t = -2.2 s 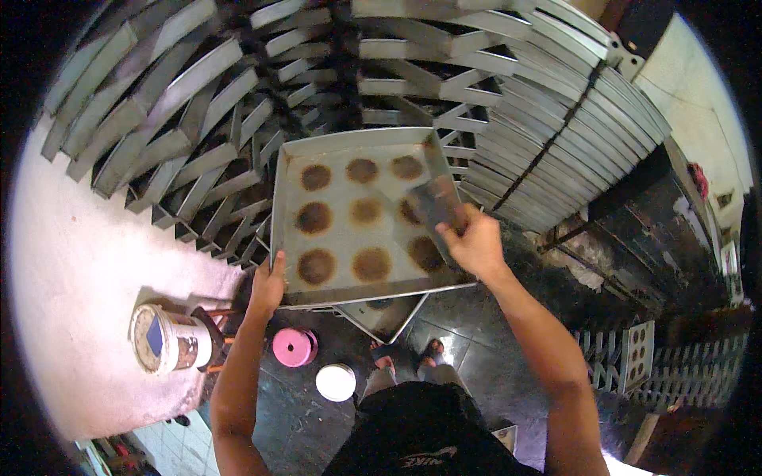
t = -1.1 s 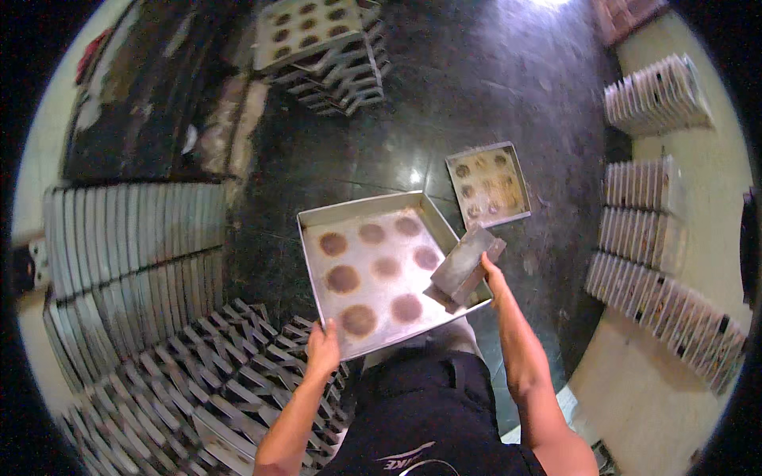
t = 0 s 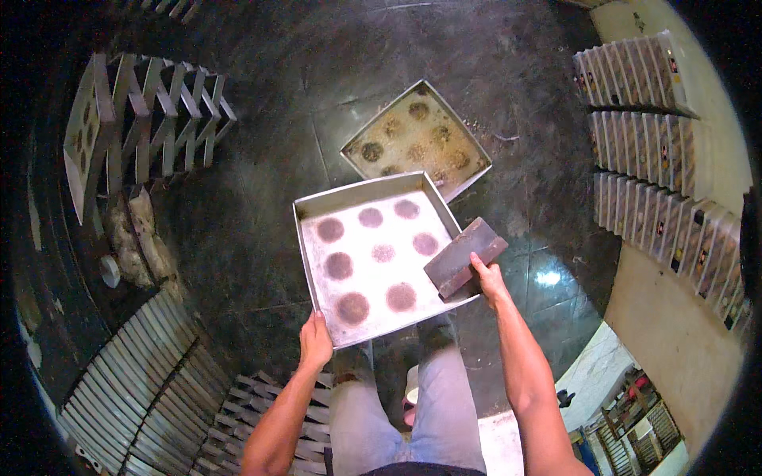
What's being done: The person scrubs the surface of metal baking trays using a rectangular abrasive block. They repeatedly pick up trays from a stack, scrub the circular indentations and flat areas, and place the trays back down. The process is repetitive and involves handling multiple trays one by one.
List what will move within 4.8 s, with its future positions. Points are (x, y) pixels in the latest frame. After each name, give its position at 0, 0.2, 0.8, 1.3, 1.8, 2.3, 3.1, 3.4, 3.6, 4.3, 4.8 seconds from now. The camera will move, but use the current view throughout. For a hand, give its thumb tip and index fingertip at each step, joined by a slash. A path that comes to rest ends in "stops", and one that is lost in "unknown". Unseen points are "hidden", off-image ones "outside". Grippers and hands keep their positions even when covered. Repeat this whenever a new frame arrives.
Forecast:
square metal baking tray with brown round marks: (381, 256) (408, 258) (423, 248) (433, 246) (311, 338) (53, 268) (66, 137) (67, 134) (75, 140) (92, 127) (73, 140)
dark rectangular abrasive block: (466, 257) (474, 247) (492, 265) (510, 280) (480, 293) (232, 313) (302, 209) (285, 217) (269, 197) (293, 169) (264, 45)
left hand: (322, 311)/(325, 313) (331, 290)/(337, 304) (331, 314)/(337, 320) (344, 319)/(345, 316) (306, 352)/(304, 344) (102, 340)/(103, 327) (92, 186)/(93, 184) (98, 186)/(100, 185) (108, 199)/(108, 197) (139, 183)/(153, 180) (117, 179)/(135, 177)
right hand: (474, 252)/(471, 256) (478, 239)/(476, 247) (496, 260)/(493, 261) (517, 277)/(516, 276) (477, 297)/(490, 287) (235, 391)/(272, 290) (291, 196)/(337, 209) (266, 198)/(311, 210) (252, 177)/(296, 197) (268, 130)/(338, 158) (243, 15)/(294, 45)

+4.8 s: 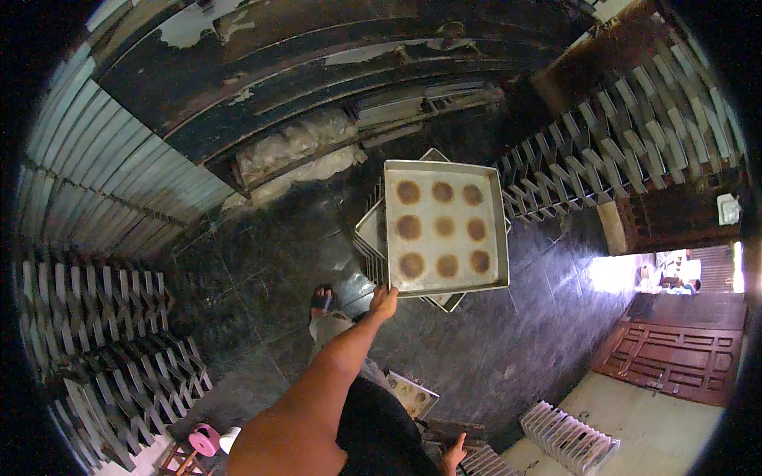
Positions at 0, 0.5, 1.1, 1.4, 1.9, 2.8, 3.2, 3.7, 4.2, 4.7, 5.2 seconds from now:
dark rectangular abrasive block: (456, 433) (443, 396) (243, 340) (172, 387) (104, 420) (101, 419) (103, 425) (100, 417) (103, 422) (113, 426) (108, 415)
left hand: (394, 287)/(388, 286) (352, 347)/(341, 336) outside (245, 466)/(252, 466) (125, 454)/(130, 444) (126, 453)/(130, 450) stops
right hand: (466, 433)/(455, 438) (447, 395)/(447, 397) (254, 358)/(254, 352) (181, 390)/(175, 385) (106, 420)/(106, 426) (104, 421)/(103, 423) (107, 427)/(105, 430) (103, 419)/(102, 420) (105, 424)/(105, 423) (115, 426)/(112, 428) (113, 416)/(108, 419)

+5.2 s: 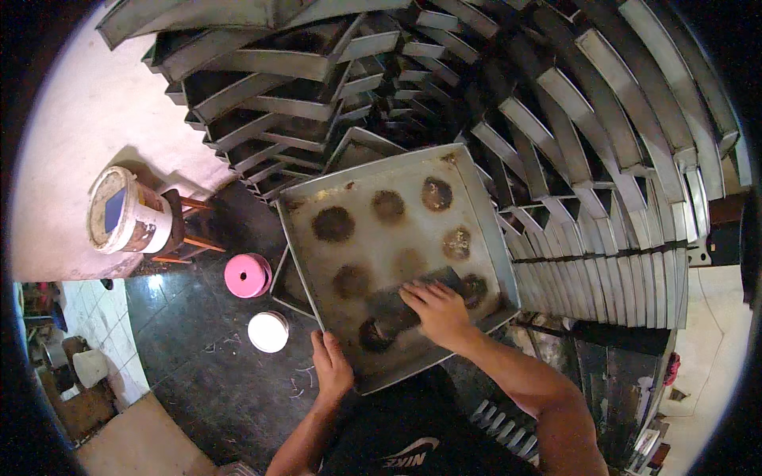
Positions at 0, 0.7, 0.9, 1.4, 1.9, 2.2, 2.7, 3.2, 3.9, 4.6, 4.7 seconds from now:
dark rectangular abrasive block: (417, 299) (446, 256) (438, 219) (433, 223) (432, 184) (466, 253) (461, 290) (438, 301) (416, 316) (390, 323) (380, 326)
right hand: (422, 314)/(404, 291) (451, 268)/(436, 247) (444, 232)/(429, 214) (439, 237)/(421, 213) (438, 199)/(422, 181) (474, 268)/(449, 253) (471, 296)/(453, 299) (449, 309)/(434, 313) (417, 324)/(405, 325) (395, 334)/(383, 336) (387, 333)/(374, 336)

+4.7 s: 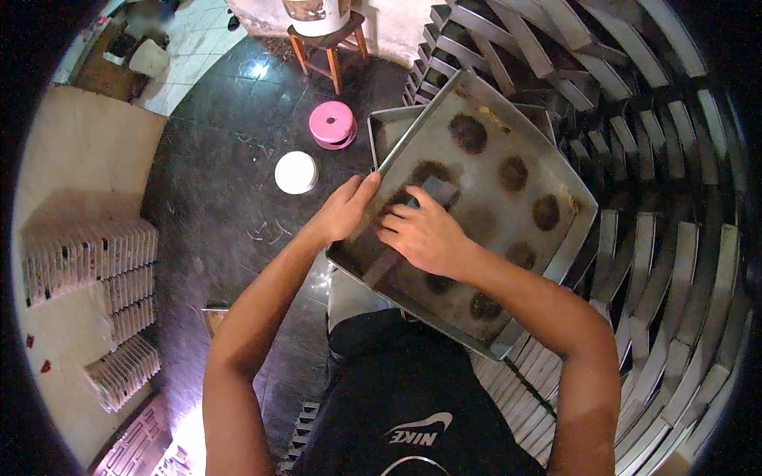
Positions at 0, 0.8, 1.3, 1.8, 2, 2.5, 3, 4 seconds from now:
dark rectangular abrasive block: (405, 233) (482, 262) (494, 274) (465, 255) (489, 271) (512, 285) (497, 281) (457, 233)
left hand: (374, 174)/(371, 192) (368, 173)/(374, 172) (365, 167)/(368, 165) (367, 163)/(368, 161) (380, 180)/(379, 163) (379, 175)/(387, 166) (375, 173)/(382, 169) (361, 164)/(365, 171)
right hand: (403, 243)/(390, 234) (462, 266)/(475, 264) (481, 272)/(489, 274) (457, 251)/(466, 254) (477, 264)/(484, 266) (493, 280)/(501, 282) (491, 286)/(504, 289) (439, 236)/(457, 230)

